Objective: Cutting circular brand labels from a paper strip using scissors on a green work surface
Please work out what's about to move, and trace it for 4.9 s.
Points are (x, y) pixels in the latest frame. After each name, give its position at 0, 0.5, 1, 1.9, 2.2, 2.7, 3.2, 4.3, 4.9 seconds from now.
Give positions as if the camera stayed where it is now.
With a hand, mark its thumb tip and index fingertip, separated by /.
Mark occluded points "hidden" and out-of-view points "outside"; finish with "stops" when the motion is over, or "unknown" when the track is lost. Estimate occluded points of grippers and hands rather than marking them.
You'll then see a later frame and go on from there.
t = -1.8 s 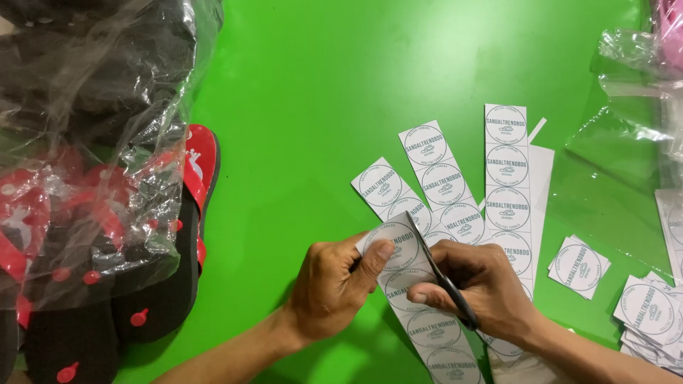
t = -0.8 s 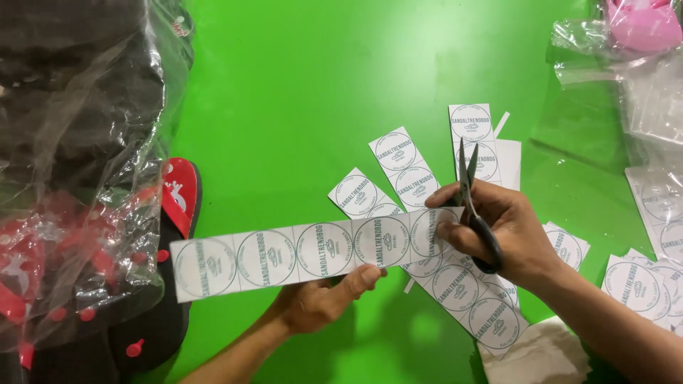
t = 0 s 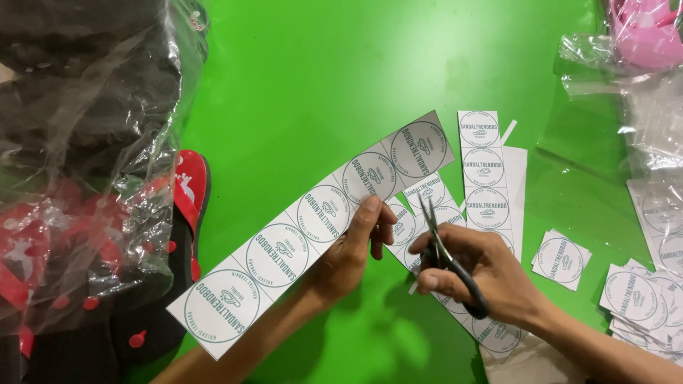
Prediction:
paper strip of round brand labels: (323, 214) (328, 221) (342, 236) (345, 236) (345, 236) (346, 235) (346, 235) (355, 244) (357, 244)
left hand: (371, 200)/(393, 228) (379, 208)/(396, 244) (393, 224)/(406, 259) (395, 226)/(406, 260) (395, 225)/(408, 259) (396, 223)/(409, 260) (399, 224)/(412, 262) (407, 233)/(420, 265) (409, 232)/(422, 263)
right hand: (425, 282)/(413, 257) (423, 287)/(419, 269) (423, 284)/(420, 266) (426, 283)/(422, 266) (425, 283)/(422, 266) (423, 278)/(423, 264) (422, 276)/(426, 268) (427, 275)/(431, 269) (426, 271)/(434, 273)

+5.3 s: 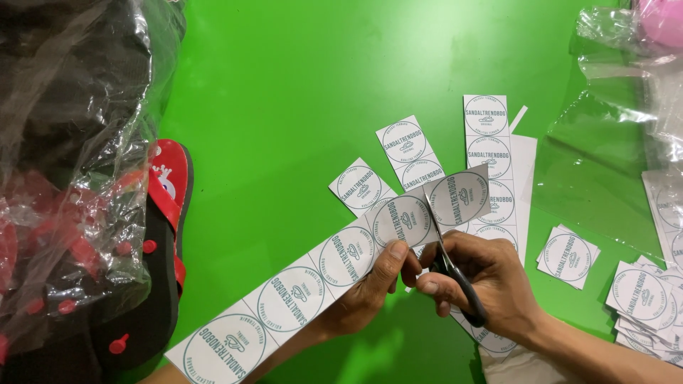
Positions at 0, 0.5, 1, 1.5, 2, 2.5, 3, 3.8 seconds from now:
black-handled scissors: (449, 265) (451, 263) (451, 262) (453, 263) (452, 261) (453, 261) (469, 241) (439, 275)
paper strip of round brand labels: (347, 256) (350, 258) (349, 258) (353, 260) (327, 280) (328, 279) (336, 272) (327, 212)
left hand: (402, 245)/(413, 279) (404, 248)/(413, 285) (401, 248)/(409, 293) (410, 251)/(425, 298) (406, 251)/(409, 286) (410, 250)/(407, 288) (415, 254)/(423, 287) (362, 214)/(384, 240)
right hand: (418, 283)/(424, 276) (422, 284)/(424, 277) (421, 281)/(422, 278) (424, 282)/(425, 278) (424, 280)/(424, 281) (425, 278)/(421, 281) (434, 254)/(444, 254) (415, 302)/(414, 285)

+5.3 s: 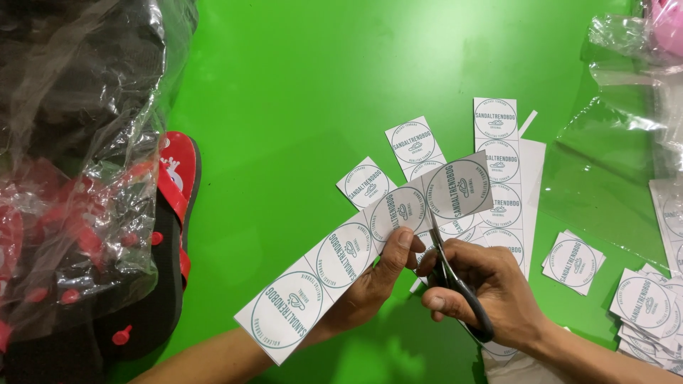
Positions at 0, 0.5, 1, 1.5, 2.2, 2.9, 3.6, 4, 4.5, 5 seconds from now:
paper strip of round brand labels: (371, 235) (372, 234) (372, 234) (371, 234) (375, 239) (375, 237) (378, 237) (381, 241) stops
left hand: (406, 235)/(418, 253) (406, 234)/(416, 254) (405, 233)/(417, 254) (406, 232)/(418, 255) (411, 236)/(421, 262) (411, 234)/(421, 266) (412, 237)/(425, 266) (415, 239)/(428, 271) (415, 239)/(427, 271) (417, 241)/(430, 277)

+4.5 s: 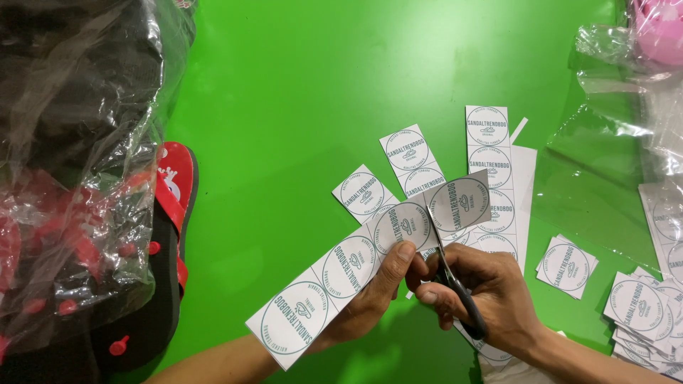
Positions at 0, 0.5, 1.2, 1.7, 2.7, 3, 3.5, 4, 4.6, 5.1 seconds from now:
black-handled scissors: (449, 274) (452, 273) (453, 271) (453, 271) (453, 270) (453, 269) (449, 260) (486, 238) (433, 289) (431, 290)
paper strip of round brand labels: (376, 249) (379, 250) (382, 251) (382, 251) (358, 269) (358, 267) (359, 260) (374, 239) (361, 218) (378, 231)
left hand: (408, 247)/(421, 278) (410, 249)/(424, 283) (414, 249)/(423, 289) (414, 250)/(423, 296) (417, 250)/(416, 296) (417, 250)/(421, 291) (413, 244)/(420, 288) (410, 246)/(410, 281) (380, 226)/(391, 254) (403, 246)/(415, 244)
right hand: (420, 295)/(423, 287) (423, 296)/(422, 286) (425, 295)/(430, 288) (424, 290)/(440, 294) (425, 287)/(435, 293) (425, 285)/(429, 289) (424, 278)/(424, 280) (456, 250)/(452, 251) (411, 319)/(412, 304) (409, 317)/(413, 302)

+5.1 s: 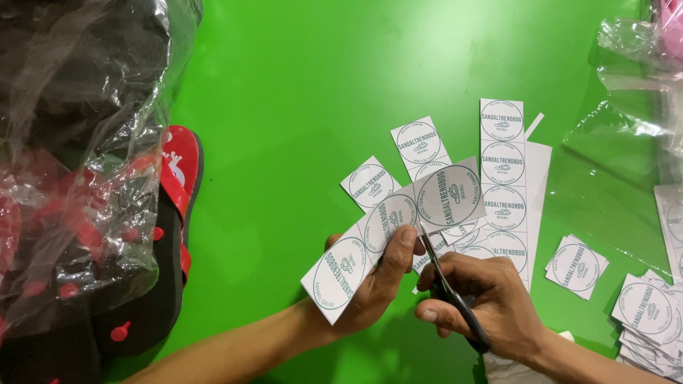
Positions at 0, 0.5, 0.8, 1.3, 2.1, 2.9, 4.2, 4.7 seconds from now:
paper strip of round brand labels: (390, 224) (391, 225) (391, 225) (391, 225) (389, 224) (395, 225) (402, 231) (404, 232)
left hand: (415, 240)/(427, 238) (415, 236)/(427, 236) (415, 238)/(427, 242) (415, 239)/(427, 247) (413, 235)/(422, 259) (413, 236)/(418, 271) (418, 242)/(421, 276) (420, 245)/(422, 276)

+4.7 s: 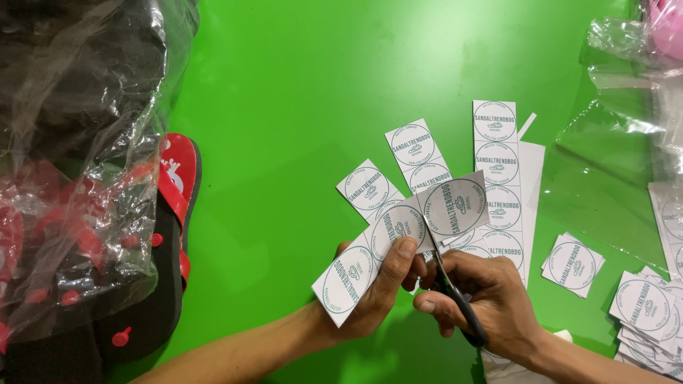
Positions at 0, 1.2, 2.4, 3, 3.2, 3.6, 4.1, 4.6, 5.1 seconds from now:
black-handled scissors: (446, 279) (453, 281) (454, 279) (454, 278) (455, 277) (452, 270) (477, 243) (480, 249) (440, 292)
paper strip of round brand labels: (398, 234) (407, 242) (410, 244) (412, 245) (413, 246) (387, 260) (394, 251) (388, 199) (411, 217)
left hand: (413, 246)/(417, 277) (423, 254)/(437, 263) (426, 257)/(421, 281) (429, 257)/(432, 281) (430, 258)/(446, 284) (426, 251)/(436, 267) (427, 253)/(417, 281) (377, 220)/(382, 251) (404, 241)/(402, 259)
right hand: (418, 304)/(424, 296) (426, 305)/(430, 293) (424, 299)/(428, 293) (425, 299)/(437, 298) (426, 298)/(433, 296) (426, 287)/(428, 290) (446, 256)/(448, 259) (451, 266)/(443, 247) (416, 322)/(418, 300)

